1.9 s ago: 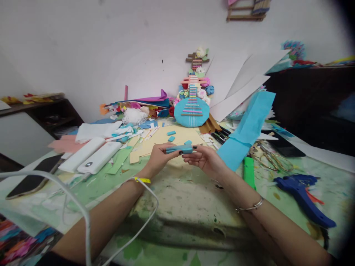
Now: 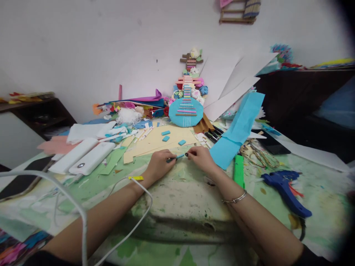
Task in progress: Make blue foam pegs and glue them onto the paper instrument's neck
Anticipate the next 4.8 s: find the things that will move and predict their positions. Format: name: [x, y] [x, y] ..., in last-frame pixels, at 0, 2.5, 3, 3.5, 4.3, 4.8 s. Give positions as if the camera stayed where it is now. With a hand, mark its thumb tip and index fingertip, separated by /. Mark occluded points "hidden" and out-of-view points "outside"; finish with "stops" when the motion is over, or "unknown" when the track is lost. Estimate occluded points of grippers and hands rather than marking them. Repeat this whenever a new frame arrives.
small folded blue paper strip: [179, 157] [181, 160] [182, 160] [184, 160] [185, 160] [187, 160]
dark blue hot glue gun: [283, 185] [283, 185] [283, 185] [283, 185] [287, 182] outside
left hand: [175, 159]/[178, 158] [179, 162]/[181, 163] [180, 162]/[181, 163] [182, 164]/[178, 168] [184, 163]/[184, 166] [185, 165]/[186, 166]

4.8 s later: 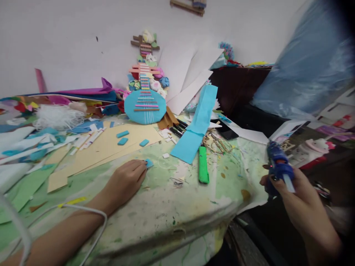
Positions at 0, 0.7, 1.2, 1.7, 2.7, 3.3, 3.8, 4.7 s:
small folded blue paper strip: [148, 163] [147, 163] [147, 162] [147, 164] [143, 165] [142, 165] [143, 166] [141, 169]
dark blue hot glue gun: [278, 167] [173, 146] [163, 149] [164, 148] [174, 152] [165, 159] [168, 157] [164, 160]
left hand: [145, 170]/[148, 171] [146, 169]/[146, 172] [146, 169]/[147, 171] [145, 171]/[148, 173] [142, 165]/[144, 165] [141, 164]/[142, 166] stops
right hand: [268, 176]/[270, 170] [158, 153]/[159, 151] [153, 157]/[151, 156] [153, 157]/[154, 159] [169, 164]/[170, 163] [162, 169]/[160, 168] [164, 168]/[165, 168] [160, 170]/[163, 171]

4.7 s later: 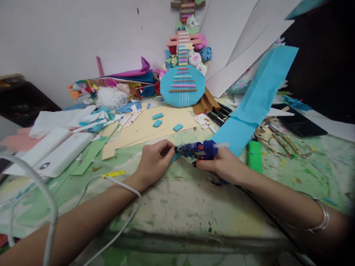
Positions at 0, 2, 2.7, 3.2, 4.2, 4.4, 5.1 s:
dark blue hot glue gun: [203, 151] hidden [252, 139] [251, 143] stops
left hand: [174, 150]/[176, 151] [176, 152]/[178, 152] [178, 154]/[181, 155] [180, 155]/[182, 155] [174, 148]/[180, 143] [170, 149]/[182, 140] [175, 150]/[190, 141]

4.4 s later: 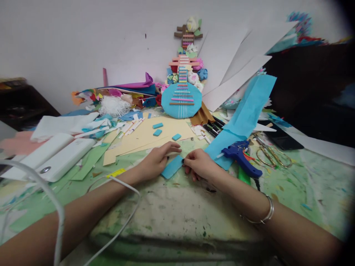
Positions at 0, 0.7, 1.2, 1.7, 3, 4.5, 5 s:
small folded blue paper strip: [172, 168] [173, 169] [174, 169] [175, 169] [177, 160] [177, 163] [176, 165]
left hand: [169, 157]/[180, 149] [174, 158]/[187, 150] [174, 155]/[181, 149] [176, 158]/[178, 159] [183, 160]/[185, 158] [183, 153]/[188, 156] [183, 154]/[187, 157]
right hand: [185, 165]/[186, 170] [186, 165]/[187, 169] [187, 166]/[189, 170] [186, 164]/[186, 167] [187, 154]/[190, 158] stops

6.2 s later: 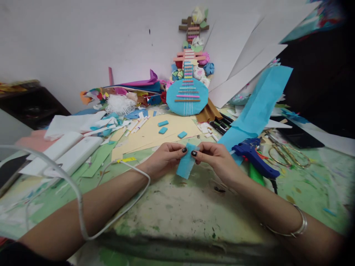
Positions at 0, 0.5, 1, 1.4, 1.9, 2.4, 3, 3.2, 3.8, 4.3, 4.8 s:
small folded blue paper strip: [187, 161] [188, 162] [182, 168] [183, 161] [187, 160] [178, 156] [171, 148] [171, 148] [174, 153] [176, 151] [184, 163]
dark blue hot glue gun: [250, 152] [250, 152] [250, 152] [250, 152] [250, 152] [250, 152] [249, 153] [249, 153] [266, 151] [273, 132] [217, 142]
left hand: [191, 151]/[194, 153] [191, 153]/[193, 155] [190, 154]/[188, 156] [189, 147]/[192, 157] [192, 157]/[194, 156] [180, 153]/[179, 154] [165, 142]/[168, 143] [165, 138]/[171, 140] [178, 153]/[173, 146] [176, 152]/[181, 152] [189, 158]/[189, 157]
right hand: [192, 153]/[200, 160] [193, 153]/[200, 160] [193, 153]/[197, 162] [192, 157]/[195, 158] [194, 154]/[198, 157] [243, 143]/[249, 148] [254, 163]/[266, 163] [252, 161]/[260, 158] [273, 164]/[283, 159] [258, 153]/[266, 140] [200, 161]/[206, 144]

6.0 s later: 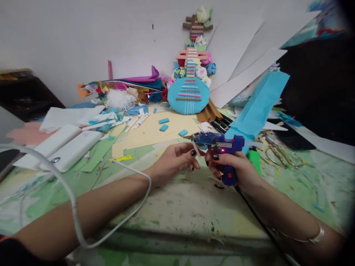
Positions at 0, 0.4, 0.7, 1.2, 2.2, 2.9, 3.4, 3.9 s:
dark blue hot glue gun: [222, 146] [229, 141] [244, 136] [242, 136] [219, 147] [216, 149] [215, 150] [217, 148]
small white paper scrap: [195, 148] [187, 158] [138, 174] hidden hidden hidden hidden hidden
left hand: [199, 152]/[201, 154] [193, 151]/[195, 154] [140, 181]/[146, 177] [125, 121]/[116, 124] [201, 149]/[200, 151] [186, 132]/[192, 128] [186, 133]/[191, 133] [183, 135]/[186, 137]
right hand: [215, 158]/[210, 156] [218, 151]/[216, 150] [232, 145]/[229, 144] [230, 145]/[227, 144] [208, 159]/[205, 161] [205, 161]/[204, 159] [204, 162]/[203, 161] [207, 159]/[203, 160]

